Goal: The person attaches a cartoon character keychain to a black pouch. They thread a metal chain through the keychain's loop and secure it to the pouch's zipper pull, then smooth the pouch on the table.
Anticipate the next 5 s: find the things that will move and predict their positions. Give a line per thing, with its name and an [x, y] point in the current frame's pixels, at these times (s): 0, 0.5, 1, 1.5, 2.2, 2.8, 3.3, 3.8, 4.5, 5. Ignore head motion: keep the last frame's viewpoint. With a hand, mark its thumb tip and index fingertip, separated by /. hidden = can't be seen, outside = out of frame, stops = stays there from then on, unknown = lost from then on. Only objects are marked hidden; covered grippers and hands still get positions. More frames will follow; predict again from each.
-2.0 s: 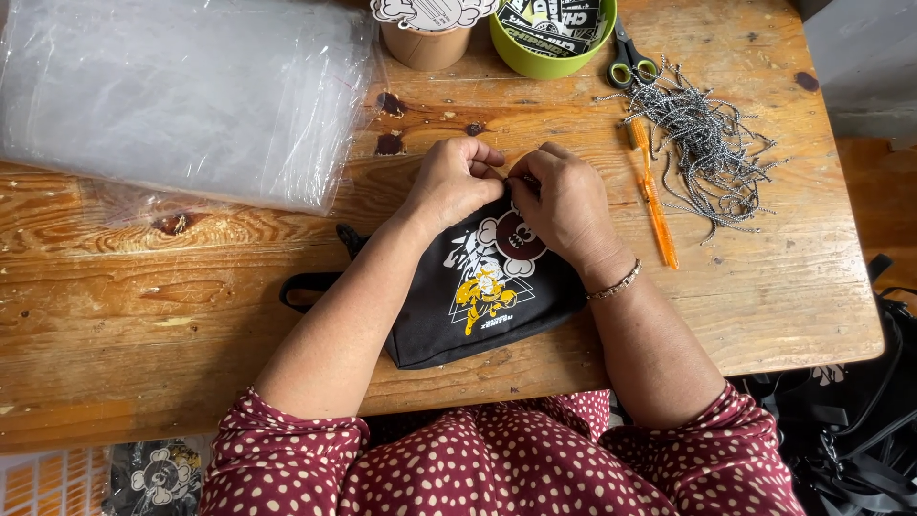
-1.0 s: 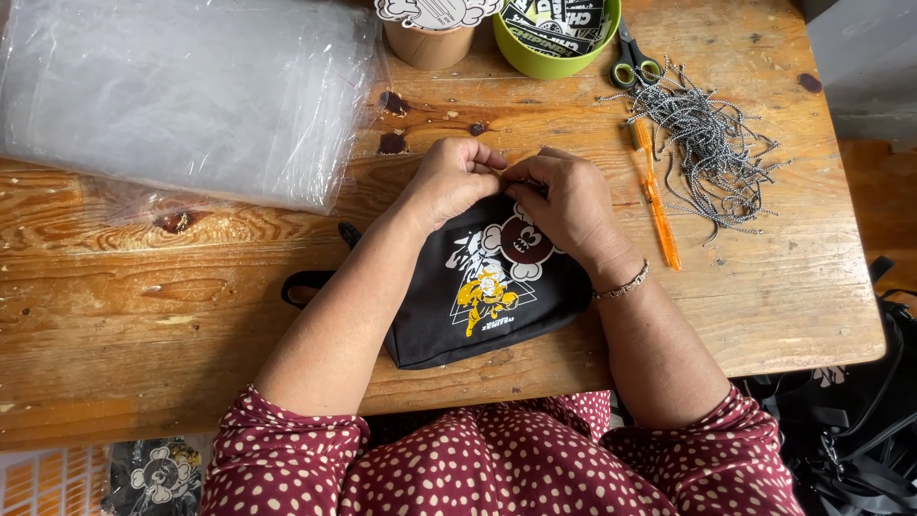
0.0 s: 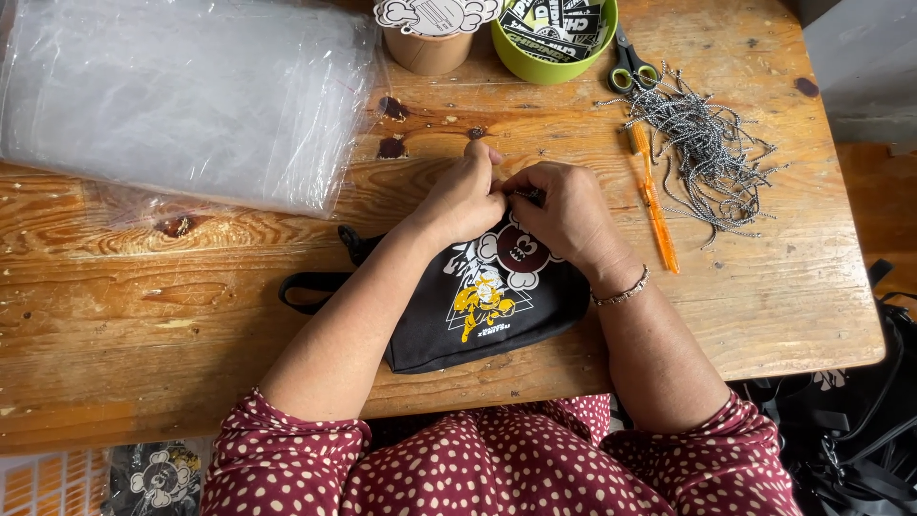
cartoon skull-and-crossbones keychain: [523, 248] [521, 249] [519, 249] [519, 249] [519, 248] [517, 230] [509, 230] [505, 230] [503, 229] [519, 235]
left hand: [497, 196]/[492, 163] [494, 187]/[494, 161] [503, 198]/[504, 185] [507, 196]/[505, 194] [505, 196]/[496, 196] [499, 179]/[487, 188] [502, 172]/[497, 149] [483, 167]/[497, 160] [480, 167]/[495, 148] [486, 168]/[497, 147]
right hand: [510, 200]/[501, 186] [511, 200]/[502, 189] [512, 199]/[506, 189] [514, 197]/[507, 191] [517, 198]/[509, 188] [520, 173]/[516, 174] [529, 203]/[525, 174] [516, 205]/[505, 182] [521, 189]/[517, 190] [527, 184]/[523, 174]

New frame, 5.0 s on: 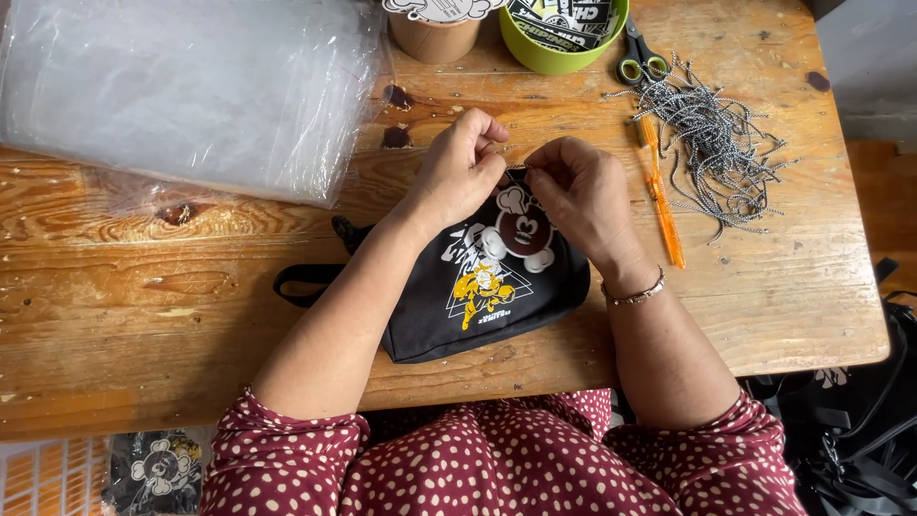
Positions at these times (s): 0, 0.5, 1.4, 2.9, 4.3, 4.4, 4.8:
cartoon skull-and-crossbones keychain: [524, 228] [548, 224] hidden [539, 210] [540, 201] [543, 201] [528, 198]
left hand: [491, 159]/[503, 138] [493, 171]/[507, 158] [512, 168]/[502, 156] [521, 163]/[518, 165] [529, 172]/[521, 168] [524, 181]/[517, 173] [505, 170]/[516, 162]
right hand: [533, 176]/[529, 166] [522, 168]/[520, 181] [502, 184]/[503, 180] [519, 166]/[521, 180] [529, 160]/[533, 164] [529, 167]/[534, 167] [531, 169]/[524, 164]

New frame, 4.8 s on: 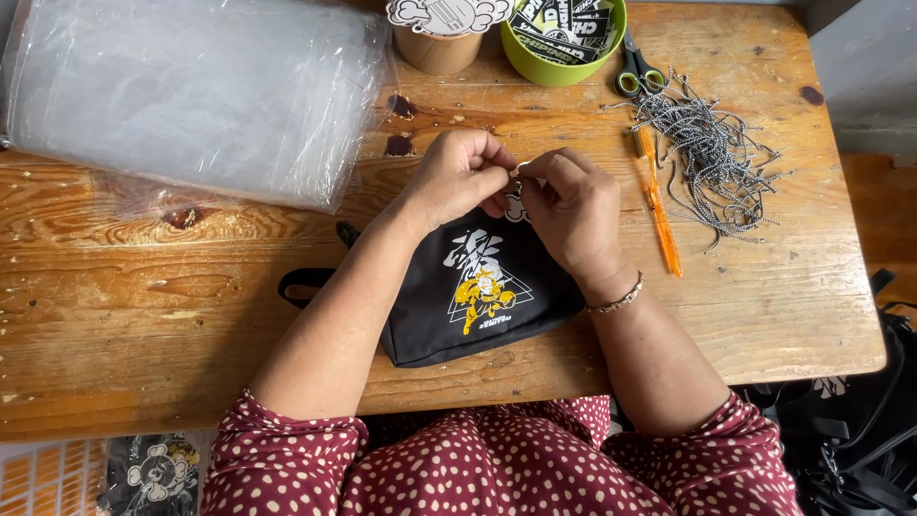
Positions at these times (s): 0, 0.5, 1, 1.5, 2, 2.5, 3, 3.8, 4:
left hand: [505, 178]/[516, 170] [512, 166]/[507, 147] [517, 172]/[512, 158] [513, 165]/[514, 145] [513, 166]/[522, 163] [520, 182]/[518, 174] [519, 188]/[521, 167] [520, 167]/[521, 172] [507, 158]/[511, 165]
right hand: [530, 177]/[524, 172] [517, 177]/[515, 174] [514, 185]/[517, 182] [510, 180]/[517, 176] [514, 179]/[512, 175] [529, 174]/[532, 171] [527, 175]/[530, 164] [524, 169]/[527, 168] [520, 183]/[524, 178]

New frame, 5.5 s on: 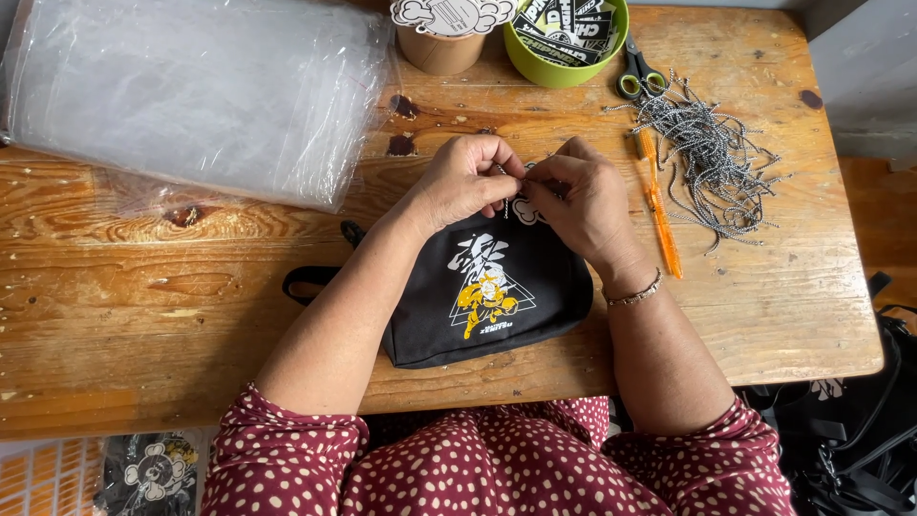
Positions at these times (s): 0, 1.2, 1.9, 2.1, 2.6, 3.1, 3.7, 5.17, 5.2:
black printed pouch: [487, 282] [486, 283] [486, 284] [486, 285] [486, 289] [497, 249] [502, 249] stops
cartoon skull-and-crossbones keychain: [537, 208] [539, 248] [526, 243] [527, 245] [531, 253] [548, 217] [546, 220] hidden hidden
left hand: [514, 189]/[522, 175] [517, 191]/[523, 179] [523, 199]/[520, 189] [523, 205]/[523, 194] [527, 245]/[527, 208] [524, 250]/[517, 183] [540, 273]/[526, 160] [524, 285]/[494, 196] [524, 284]/[494, 196]
right hand: [525, 188]/[528, 178] [566, 251]/[581, 257] [553, 226]/[564, 211] [555, 205]/[562, 188] [558, 207]/[557, 211] [578, 171]/[588, 165] [553, 208]/[558, 170] [491, 227]/[523, 167] [492, 227]/[524, 167]

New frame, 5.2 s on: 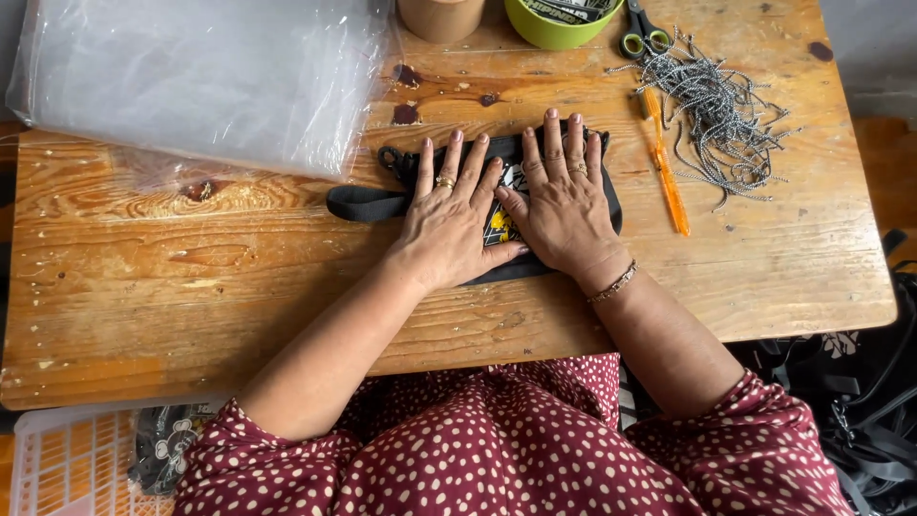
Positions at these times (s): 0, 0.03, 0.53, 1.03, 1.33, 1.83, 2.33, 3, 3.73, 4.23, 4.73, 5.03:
black rectangular sticker with white lettering: hidden hidden hidden hidden hidden [547, 11] [559, 5] [589, 12] [625, 20] [538, 186] [522, 214] [518, 235]
left hand: [530, 247]/[497, 161] [530, 246]/[497, 161] [533, 242]/[500, 156] [459, 158]/[454, 132] [462, 155]/[468, 136] [494, 179]/[495, 157] [560, 40]/[567, 26] outside outside [492, 188]/[502, 171] [483, 216]/[493, 210] [480, 229]/[491, 220]
right hand: [496, 192]/[526, 132] [497, 192]/[526, 132] [507, 189]/[533, 146] [561, 141]/[571, 114] [550, 145]/[573, 136] [546, 137]/[555, 130] [600, 18]/[603, 10] [580, 13]/[579, 17] [635, 11]/[638, 21] [575, 187]/[562, 174] [557, 207]/[554, 198] [552, 231]/[545, 226]

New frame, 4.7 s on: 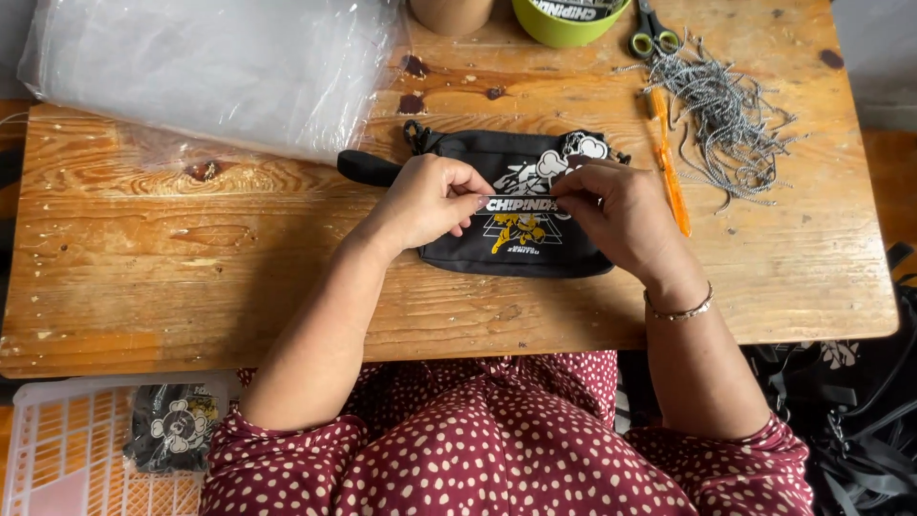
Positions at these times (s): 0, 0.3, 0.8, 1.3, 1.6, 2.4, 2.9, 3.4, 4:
black rectangular sticker with white lettering: [521, 205] [517, 225] [508, 246] [485, 236] [463, 231] [484, 233] [483, 243] stops
left hand: [482, 206]/[492, 200] [478, 218]/[490, 210] [475, 246]/[479, 236] [466, 235]/[472, 228] [438, 226]/[445, 224] [474, 227]/[462, 229] [469, 233]/[462, 225] [457, 240]/[457, 233] [462, 240]/[455, 246]
right hand: [556, 199]/[553, 190] [550, 223]/[544, 218] [541, 239]/[536, 233] [511, 240]/[526, 229] [487, 236]/[493, 225] [505, 235]/[498, 226] [497, 250]/[500, 240] stops

